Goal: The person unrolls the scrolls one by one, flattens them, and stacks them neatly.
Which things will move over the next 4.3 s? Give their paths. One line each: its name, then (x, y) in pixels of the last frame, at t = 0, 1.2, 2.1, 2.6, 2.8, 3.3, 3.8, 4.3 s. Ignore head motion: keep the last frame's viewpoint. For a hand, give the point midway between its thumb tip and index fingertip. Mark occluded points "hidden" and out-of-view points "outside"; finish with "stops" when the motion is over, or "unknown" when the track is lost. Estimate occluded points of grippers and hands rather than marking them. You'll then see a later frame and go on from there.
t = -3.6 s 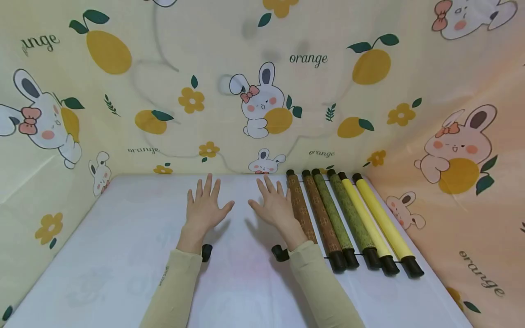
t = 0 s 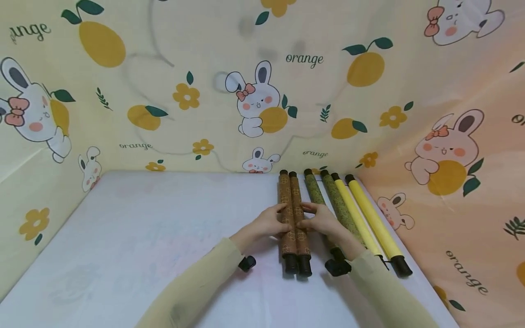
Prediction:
brown scroll: (292, 219) (227, 236) stops
left hand: (294, 214) (227, 232) (231, 230) (228, 227) (229, 228) (229, 229) (223, 228) (220, 228)
right hand: (303, 213) (238, 230) (239, 234) (242, 232) (244, 233) (245, 232) (250, 232) (255, 230)

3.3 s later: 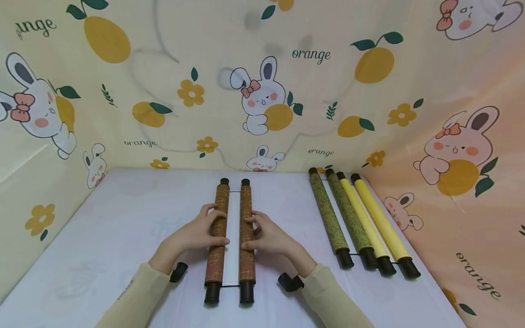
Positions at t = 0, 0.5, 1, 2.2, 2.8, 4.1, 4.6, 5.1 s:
left hand: (233, 228) (227, 227) (223, 226) (211, 220) (205, 218) (190, 227) (179, 232) (174, 236)
right hand: (249, 231) (254, 231) (259, 229) (269, 222) (275, 219) (293, 229) (299, 230) (304, 235)

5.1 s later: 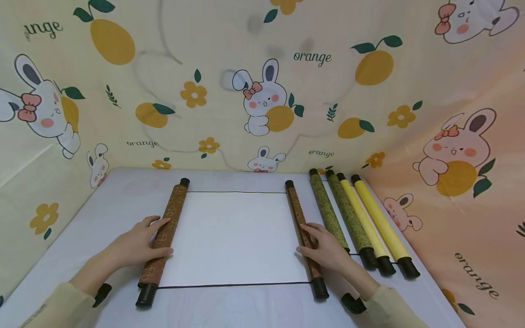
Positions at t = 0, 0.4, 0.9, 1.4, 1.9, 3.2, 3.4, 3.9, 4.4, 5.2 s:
brown scroll: (235, 236) (234, 236) (231, 236) (229, 236) (228, 237) (226, 222) (225, 218) (224, 213) stops
left hand: (176, 235) (167, 234) (159, 236) (153, 238) (147, 240) (146, 223) (147, 218) (149, 214) (150, 216) (152, 222)
right hand: (304, 235) (309, 236) (314, 237) (317, 241) (318, 240) (317, 226) (314, 221) (309, 217) (308, 221) (310, 225)

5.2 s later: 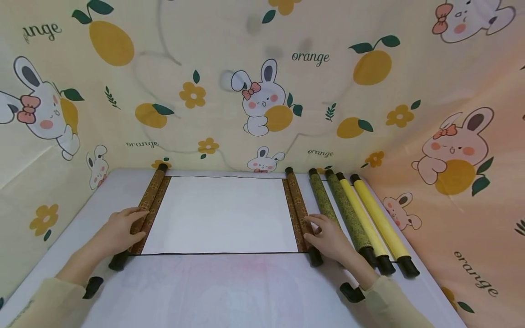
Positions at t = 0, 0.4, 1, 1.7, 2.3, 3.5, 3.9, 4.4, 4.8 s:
green scroll: (338, 216) (338, 216) (338, 216) (338, 216) (338, 215) (334, 214) (334, 207) (312, 189) (276, 186)
left hand: (152, 222) (188, 203) (261, 188) (319, 202) (337, 217) (339, 220) (336, 214) (311, 202) (273, 198)
right hand: (310, 225) (318, 212) (352, 207) (360, 215) (353, 220) (348, 217) (347, 214) (323, 204) (286, 203)

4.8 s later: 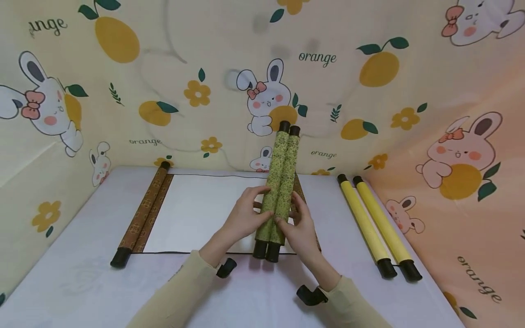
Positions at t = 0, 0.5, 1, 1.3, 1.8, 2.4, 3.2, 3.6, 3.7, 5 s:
green scroll: (280, 187) (245, 190) (243, 193) (247, 196) (251, 200) (250, 197) stops
left hand: (277, 199) (243, 197) (238, 197) (237, 197) (240, 198) (239, 195) (243, 197) (237, 195) (235, 195) (224, 190)
right hand: (290, 204) (258, 212) (261, 211) (265, 211) (263, 211) (272, 208) (273, 206) (279, 203) (281, 203) (285, 199)

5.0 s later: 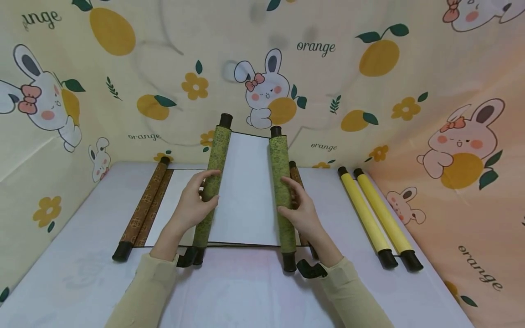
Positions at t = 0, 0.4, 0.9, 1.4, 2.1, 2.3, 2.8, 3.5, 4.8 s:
left hand: (224, 184) (220, 183) (223, 183) (215, 181) (211, 178) (211, 178) (203, 177) (199, 175) (191, 174)
right hand: (285, 192) (291, 190) (289, 189) (296, 186) (293, 188) (295, 187) (301, 185) (300, 187) (312, 181)

